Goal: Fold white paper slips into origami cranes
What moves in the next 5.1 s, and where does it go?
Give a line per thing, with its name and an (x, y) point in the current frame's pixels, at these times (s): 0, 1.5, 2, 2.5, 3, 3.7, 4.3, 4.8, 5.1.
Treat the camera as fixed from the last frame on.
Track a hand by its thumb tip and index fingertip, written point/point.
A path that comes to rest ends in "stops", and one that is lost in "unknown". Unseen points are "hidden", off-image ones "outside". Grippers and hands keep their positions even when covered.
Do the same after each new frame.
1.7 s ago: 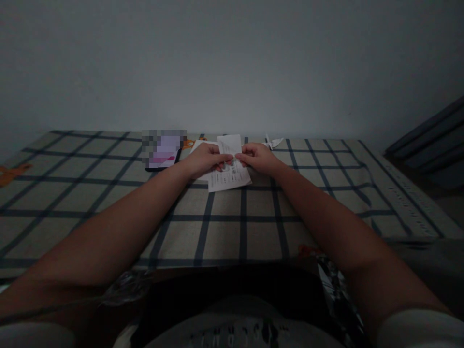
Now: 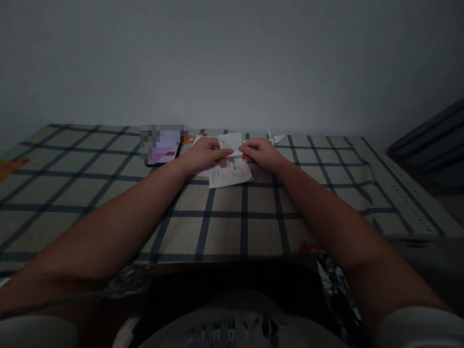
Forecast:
folded white paper slip: (230, 145) (231, 148) (234, 142) (233, 138) (230, 138) (232, 136) (232, 138) (232, 135) (230, 132)
left hand: (232, 153)/(229, 158) (232, 146)/(233, 149) (224, 132)/(234, 139) (225, 140)/(228, 142) (224, 139)/(226, 142) (229, 139)/(231, 141) (223, 143)/(223, 141) (217, 141)/(214, 140) (214, 138)/(213, 137)
right hand: (237, 149)/(241, 156) (237, 148)/(243, 147) (240, 142)/(247, 143) (238, 151)/(242, 146) (238, 151)/(242, 151) (236, 145)/(250, 145) (246, 140)/(252, 135) (246, 141)/(245, 128) (250, 146)/(238, 142)

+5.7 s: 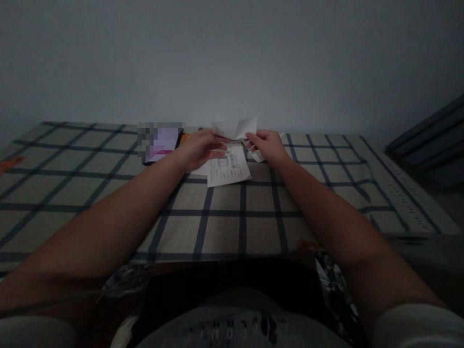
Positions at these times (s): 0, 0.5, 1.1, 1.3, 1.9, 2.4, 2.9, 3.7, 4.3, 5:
folded white paper slip: (234, 129) (231, 129) (234, 130) (232, 131) (233, 142) (236, 147) (234, 145) (237, 150) (240, 153) (240, 154)
left hand: (224, 140)/(226, 138) (226, 139)/(223, 139) (229, 141)/(226, 140) (229, 141)/(226, 137) (230, 145)/(231, 148) (230, 147)/(232, 157) (230, 151)/(232, 146) (231, 154)/(235, 147) (236, 153)/(236, 144) (230, 145)/(230, 149)
right hand: (243, 133)/(247, 144) (240, 137)/(245, 120) (236, 138)/(240, 142) (237, 136)/(240, 140) (237, 146)/(238, 150) (235, 150)/(240, 155) (239, 136)/(248, 148) (238, 145)/(239, 145) (237, 143)/(240, 145) (237, 142)/(238, 143)

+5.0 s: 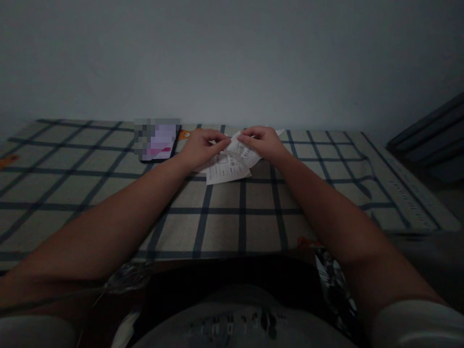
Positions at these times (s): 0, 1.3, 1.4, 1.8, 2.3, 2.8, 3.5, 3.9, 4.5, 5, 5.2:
folded white paper slip: (240, 151) (240, 154) (240, 155) (240, 157) (241, 156) (241, 157) (241, 156) (241, 156) (240, 153) (238, 150) (234, 139)
left hand: (230, 142)/(229, 146) (232, 147)/(230, 148) (231, 148)/(229, 150) (232, 150)/(227, 153) (233, 153)/(227, 156) (233, 154)/(227, 156) (233, 154)/(227, 156) (233, 153)/(228, 155) (231, 151)/(228, 152) (230, 147)/(226, 148) (223, 136)/(219, 138)
right hand: (236, 138)/(237, 140) (236, 140)/(237, 142) (236, 141)/(236, 143) (234, 145)/(236, 147) (235, 151)/(244, 155) (235, 158)/(249, 157) (236, 161)/(245, 161) (236, 163)/(241, 162) (237, 163)/(237, 160) (234, 158)/(236, 154) (237, 132)/(242, 125)

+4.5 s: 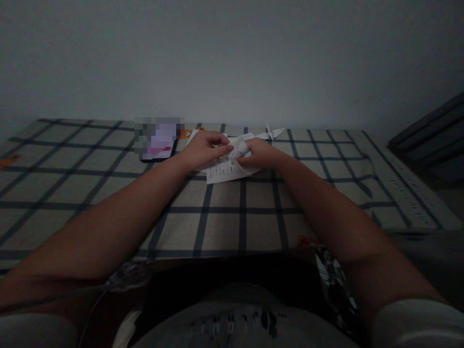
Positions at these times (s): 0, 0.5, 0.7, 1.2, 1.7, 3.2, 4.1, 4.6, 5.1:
folded white paper slip: (240, 152) (238, 149) (234, 138) (232, 133) (232, 147) (225, 133) (226, 135) stops
left hand: (231, 150)/(228, 151) (230, 146)/(226, 147) (223, 135)/(219, 137) (222, 135)/(220, 125) (231, 144)/(233, 133) (220, 122)/(217, 117) (226, 137)/(216, 128) (226, 128)/(218, 112) (228, 137)/(224, 127)
right hand: (237, 162)/(237, 159) (234, 157)/(236, 153) (237, 131)/(242, 124) (239, 133)/(245, 135) (233, 142)/(235, 146) (231, 146)/(233, 134) (233, 145)/(226, 134) (235, 139)/(232, 136) (233, 142)/(233, 141)

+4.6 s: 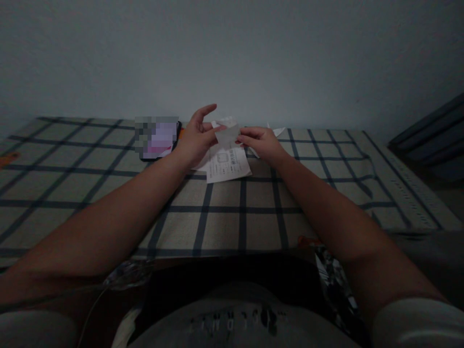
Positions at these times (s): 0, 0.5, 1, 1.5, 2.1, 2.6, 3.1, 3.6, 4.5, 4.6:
folded white paper slip: (227, 133) (227, 136) (229, 138) (228, 139) (230, 145) (228, 148) (230, 138) (232, 135) stops
left hand: (227, 127)/(218, 111) (228, 137)/(224, 126) (231, 135)/(227, 135) (231, 138)/(228, 136) (232, 140)/(229, 140) (230, 137)/(225, 141) (234, 149)/(232, 136) (234, 147)/(233, 139) (234, 149)/(226, 152) (235, 148)/(228, 152)
right hand: (235, 138)/(232, 136) (233, 142)/(233, 140) (233, 139)/(241, 147) (235, 136)/(235, 135) (236, 141)/(239, 144) (235, 145)/(238, 147) (239, 133)/(243, 139) (235, 138)/(241, 139) (232, 146)/(235, 143) (233, 145)/(236, 143)

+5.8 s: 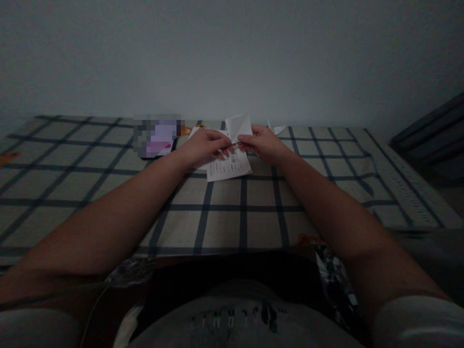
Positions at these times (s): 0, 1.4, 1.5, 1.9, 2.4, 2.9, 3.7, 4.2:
left hand: (234, 142)/(231, 149) (228, 137)/(224, 135) (227, 135)/(223, 134) (231, 137)/(228, 134) (231, 138)/(228, 137) (230, 139)/(228, 138) (235, 144)/(234, 131) (232, 139)/(231, 136)
right hand: (235, 138)/(238, 135) (238, 124)/(239, 123) (238, 126)/(243, 120) (235, 135)/(236, 134) (235, 137)/(236, 140) (236, 137)/(235, 140) (236, 138)/(236, 139) (235, 137)/(234, 136)

